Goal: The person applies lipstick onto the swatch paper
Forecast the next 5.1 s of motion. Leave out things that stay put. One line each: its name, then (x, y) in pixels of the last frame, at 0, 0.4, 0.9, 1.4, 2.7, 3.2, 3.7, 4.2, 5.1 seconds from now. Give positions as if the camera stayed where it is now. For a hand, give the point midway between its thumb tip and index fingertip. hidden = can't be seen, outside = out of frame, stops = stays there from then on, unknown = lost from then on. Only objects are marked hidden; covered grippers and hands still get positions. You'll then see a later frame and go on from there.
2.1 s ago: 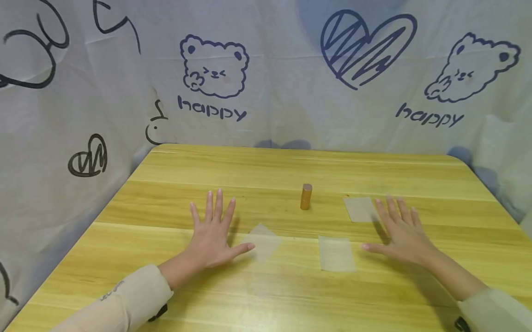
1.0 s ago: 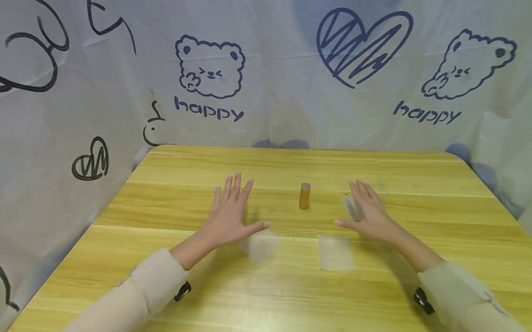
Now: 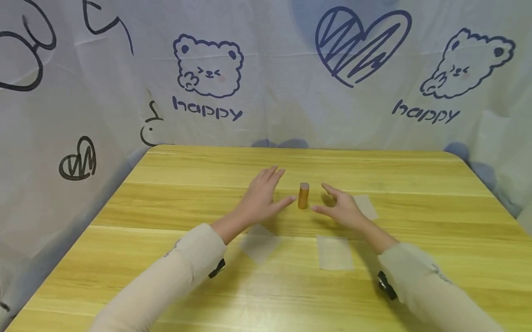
red lipstick in a gold tube: (303, 204) (303, 204) (304, 201) hidden (306, 198) (310, 205) (311, 214) (313, 218) (313, 223)
gold lipstick cap: (304, 190) (304, 190) (304, 190) (304, 188) (301, 188) (299, 196) (295, 210) (293, 216) (296, 223)
left hand: (288, 182) (295, 181) (299, 181) (304, 184) (302, 181) (298, 192) (291, 209) (293, 215) (293, 225)
right hand: (313, 193) (306, 194) (299, 198) (299, 199) (302, 199) (306, 204) (307, 215) (306, 220) (306, 224)

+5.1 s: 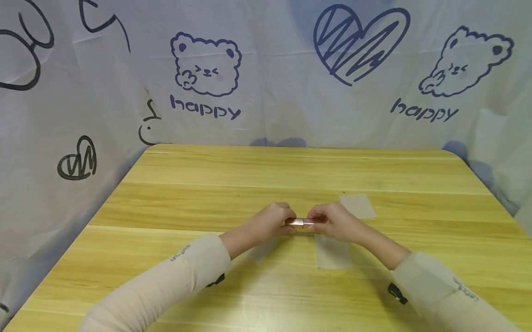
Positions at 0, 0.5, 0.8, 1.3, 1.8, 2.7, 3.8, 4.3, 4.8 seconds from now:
red lipstick in a gold tube: (311, 222) (313, 220) (317, 212) (322, 200) (320, 203) (317, 205) (303, 214) (298, 216) (295, 219)
gold lipstick cap: (294, 222) (288, 219) (283, 209) (280, 194) (279, 195) (277, 197) hidden (278, 194) (278, 194)
left hand: (291, 224) (286, 218) (283, 211) (279, 195) (278, 196) (276, 191) (286, 198) (289, 205) (290, 206)
right hand: (304, 223) (310, 222) (313, 214) (319, 203) (317, 206) (314, 207) (300, 216) (296, 219) (293, 221)

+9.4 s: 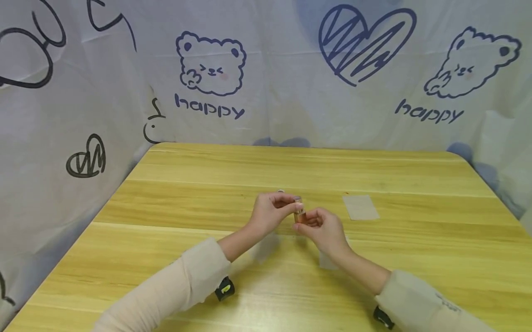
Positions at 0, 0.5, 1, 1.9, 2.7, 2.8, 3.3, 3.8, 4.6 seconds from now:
left hand: (298, 202) (297, 203) (297, 205) (296, 201) (297, 205) (297, 205) (298, 205) (295, 201) (265, 214)

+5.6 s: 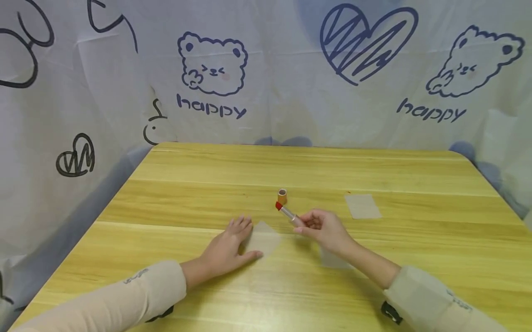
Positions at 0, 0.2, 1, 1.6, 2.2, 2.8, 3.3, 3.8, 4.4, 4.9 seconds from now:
red lipstick in a gold tube: (293, 217) (289, 218) (280, 228) (274, 228) (272, 225) (271, 223) (269, 223) (269, 228) (271, 233) (272, 238)
right hand: (294, 224) (292, 225) (281, 227) (272, 227) (268, 224) (268, 222) (267, 222) (268, 227) (269, 232) (270, 236)

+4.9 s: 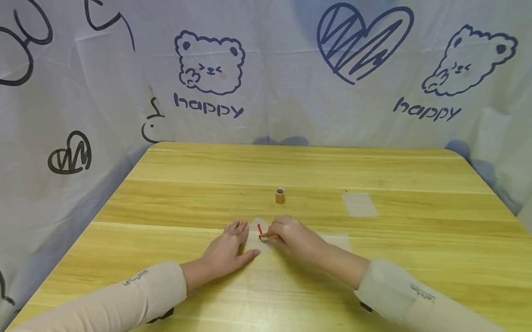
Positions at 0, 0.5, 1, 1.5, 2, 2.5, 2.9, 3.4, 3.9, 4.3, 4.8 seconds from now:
red lipstick in a gold tube: (269, 236) (271, 240) (273, 246) (284, 231) (297, 225) (316, 222) (332, 222) (347, 229) (351, 233) (349, 235) (345, 236)
right hand: (268, 234) (269, 238) (271, 244) (280, 230) (294, 223) (310, 220) (326, 221) (339, 226) (344, 231) (342, 233) (338, 234)

